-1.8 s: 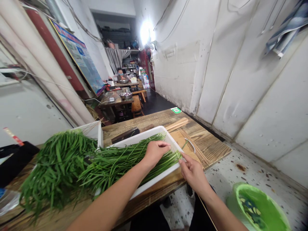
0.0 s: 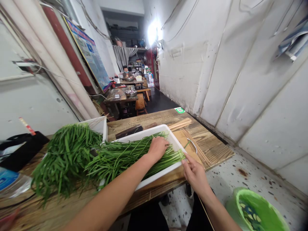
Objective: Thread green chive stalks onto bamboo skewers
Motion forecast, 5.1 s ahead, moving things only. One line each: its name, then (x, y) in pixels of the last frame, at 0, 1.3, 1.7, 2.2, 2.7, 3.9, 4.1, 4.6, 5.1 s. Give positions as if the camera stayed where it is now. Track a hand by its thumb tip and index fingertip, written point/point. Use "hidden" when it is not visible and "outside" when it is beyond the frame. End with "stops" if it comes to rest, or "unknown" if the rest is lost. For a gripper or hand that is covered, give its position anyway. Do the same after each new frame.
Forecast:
left hand: (168, 147)/(170, 148) (174, 146)/(173, 144) (174, 146)/(174, 145) (175, 150)/(176, 149) unknown

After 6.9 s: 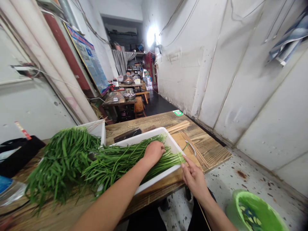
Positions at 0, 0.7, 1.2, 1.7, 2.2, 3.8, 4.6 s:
right hand: (182, 164)/(180, 155) (181, 160)/(179, 152) (180, 160)/(178, 153) (180, 159)/(178, 152) (180, 160)/(178, 152) (181, 165)/(177, 168) (182, 164)/(175, 160)

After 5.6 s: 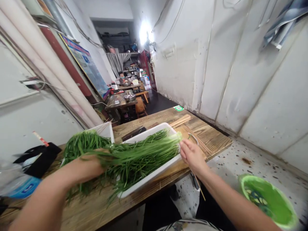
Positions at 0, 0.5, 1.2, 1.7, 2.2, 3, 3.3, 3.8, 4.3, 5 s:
bamboo skewer: (193, 172) (199, 179) (201, 170) stops
bunch of green chive stalks: (140, 152) (156, 161) stops
right hand: (180, 140)/(181, 147) (185, 154)/(182, 157) (181, 149)/(184, 155) (180, 150)/(185, 155) (181, 148)/(183, 155) (181, 148)/(184, 154) stops

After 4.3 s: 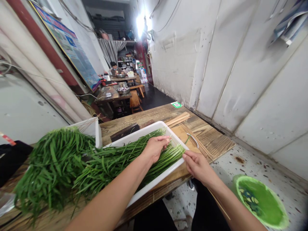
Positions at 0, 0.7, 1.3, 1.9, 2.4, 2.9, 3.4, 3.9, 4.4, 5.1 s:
left hand: (173, 140)/(172, 138) (172, 140)/(173, 137) (172, 145)/(176, 143) (168, 140)/(170, 143) (172, 139)/(173, 137) (173, 139)/(172, 136) (172, 139)/(172, 137) (162, 139)/(166, 139) (160, 140)/(162, 143) (172, 137)/(172, 138)

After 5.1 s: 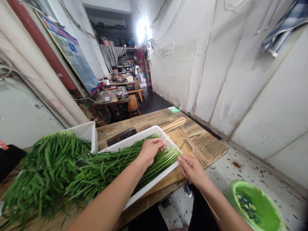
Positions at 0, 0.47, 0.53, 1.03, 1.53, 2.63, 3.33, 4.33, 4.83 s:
left hand: (168, 141)/(167, 142) (168, 142)/(167, 142) (167, 142)/(167, 142) (167, 142)/(167, 142) (168, 143)/(167, 141) (156, 147)/(157, 150) (157, 145)/(157, 148) (168, 141)/(168, 140) (167, 141)/(167, 140)

